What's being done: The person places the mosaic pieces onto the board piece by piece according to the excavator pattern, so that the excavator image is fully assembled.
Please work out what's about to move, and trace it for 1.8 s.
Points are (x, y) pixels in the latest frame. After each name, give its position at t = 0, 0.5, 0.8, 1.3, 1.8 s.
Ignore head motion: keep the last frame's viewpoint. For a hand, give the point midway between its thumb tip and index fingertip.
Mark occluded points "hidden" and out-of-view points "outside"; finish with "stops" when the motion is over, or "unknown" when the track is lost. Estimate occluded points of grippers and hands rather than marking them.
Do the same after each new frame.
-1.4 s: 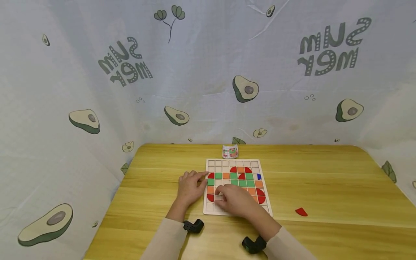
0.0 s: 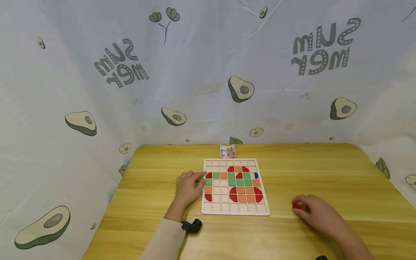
red quarter-circle mosaic piece: (296, 207) (293, 206) (279, 203) (240, 201) (217, 197)
right hand: (301, 211) (297, 211) (283, 208) (245, 206) (222, 202)

